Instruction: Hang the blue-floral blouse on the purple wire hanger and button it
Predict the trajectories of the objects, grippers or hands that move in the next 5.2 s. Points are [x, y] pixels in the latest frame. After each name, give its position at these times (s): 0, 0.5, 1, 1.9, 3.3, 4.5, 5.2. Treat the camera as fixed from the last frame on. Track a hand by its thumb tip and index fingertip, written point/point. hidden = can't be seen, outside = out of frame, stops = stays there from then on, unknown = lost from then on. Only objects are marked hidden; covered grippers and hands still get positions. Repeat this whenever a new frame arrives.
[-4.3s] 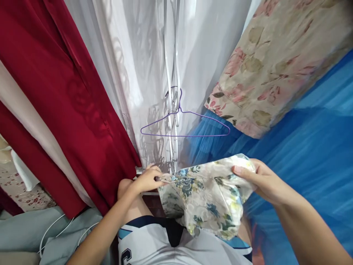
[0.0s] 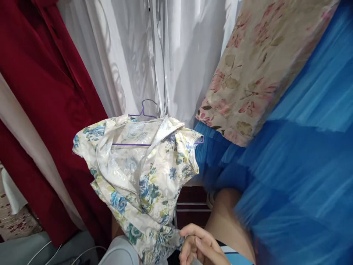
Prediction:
blue-floral blouse: [141, 184] [162, 192] [159, 181] [163, 178] [173, 179] [185, 170] [162, 169]
right hand: [195, 236]/[180, 236] [198, 225]/[187, 229] [170, 200]/[171, 201] [169, 155]/[170, 163] [176, 178]/[180, 187] [188, 133]/[188, 136] [181, 141]/[179, 144]

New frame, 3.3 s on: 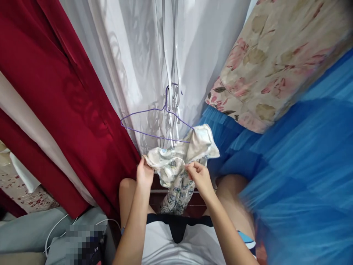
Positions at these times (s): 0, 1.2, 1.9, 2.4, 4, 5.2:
blue-floral blouse: [181, 166] [195, 158] [170, 157] [170, 163] [177, 159] [178, 162]
purple wire hanger: [164, 124] [164, 124] [164, 124] [168, 120] [187, 114] [182, 124]
left hand: [148, 157]/[151, 158] [173, 162]/[175, 164] [124, 131]/[130, 127] [139, 116]/[143, 115] [157, 162]/[160, 155] [165, 188]/[161, 179]
right hand: [185, 166]/[188, 174] [200, 118]/[198, 122] [192, 127]/[189, 130] [204, 130]/[197, 128] [212, 142]/[216, 116] [182, 178]/[183, 186]

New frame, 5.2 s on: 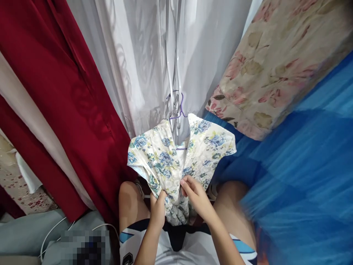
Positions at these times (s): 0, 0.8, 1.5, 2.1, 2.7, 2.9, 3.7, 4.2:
blue-floral blouse: [178, 166] [182, 164] [182, 166] [190, 158] [212, 168] [212, 184] [191, 190] [169, 165]
left hand: [164, 192]/[160, 182] [186, 194]/[190, 197] [185, 132]/[187, 136] [138, 144]/[141, 146] [197, 160]/[201, 165] [204, 167]/[208, 171] [153, 182]/[152, 188] [130, 131]/[132, 129]
right hand: [181, 182]/[182, 190] [186, 141]/[190, 151] [186, 135]/[188, 141] [182, 165]/[186, 172] [221, 176]/[220, 181] unknown

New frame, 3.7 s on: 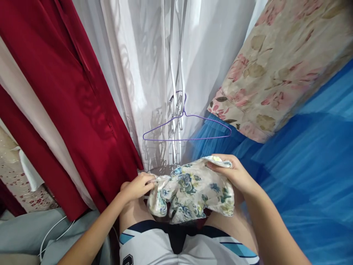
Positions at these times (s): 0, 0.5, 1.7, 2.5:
blue-floral blouse: [193, 191] [172, 166] [170, 171] [185, 170]
left hand: [155, 183]/[153, 189] [133, 131]/[135, 129] [147, 130]/[151, 130] [159, 126]/[161, 124]
right hand: [208, 165]/[211, 169] [189, 143]/[188, 146] [192, 152]/[190, 153] [225, 144]/[227, 131]

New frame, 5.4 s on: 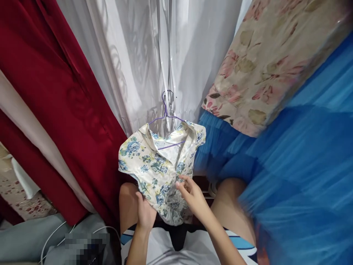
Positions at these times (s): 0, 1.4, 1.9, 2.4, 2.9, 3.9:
blue-floral blouse: [163, 171] [173, 165] [172, 169] [169, 155] [186, 185] [198, 167]
left hand: [154, 189]/[156, 181] [175, 195]/[177, 198] [163, 140]/[166, 134] [117, 133]/[121, 133] [159, 174]/[162, 175] [182, 171]/[183, 176]
right hand: [179, 183]/[178, 179] [168, 136]/[171, 144] [167, 138]/[170, 144] [165, 163]/[169, 169] [187, 192]/[187, 189] unknown

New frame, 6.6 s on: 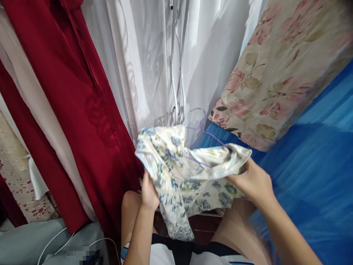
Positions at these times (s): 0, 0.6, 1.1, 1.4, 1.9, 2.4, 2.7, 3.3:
blue-floral blouse: [179, 175] [183, 179] [184, 175] [193, 175] [186, 173] [187, 169] [190, 174] [187, 164]
purple wire hanger: [199, 146] [186, 142] [187, 141] [188, 129] stops
right hand: [224, 171]/[230, 153] [230, 168]/[236, 156] [187, 191]/[190, 204] [190, 199]/[194, 212] [196, 151]/[196, 154] [196, 135]/[196, 138] [198, 140]/[198, 142] [192, 163]/[192, 170]

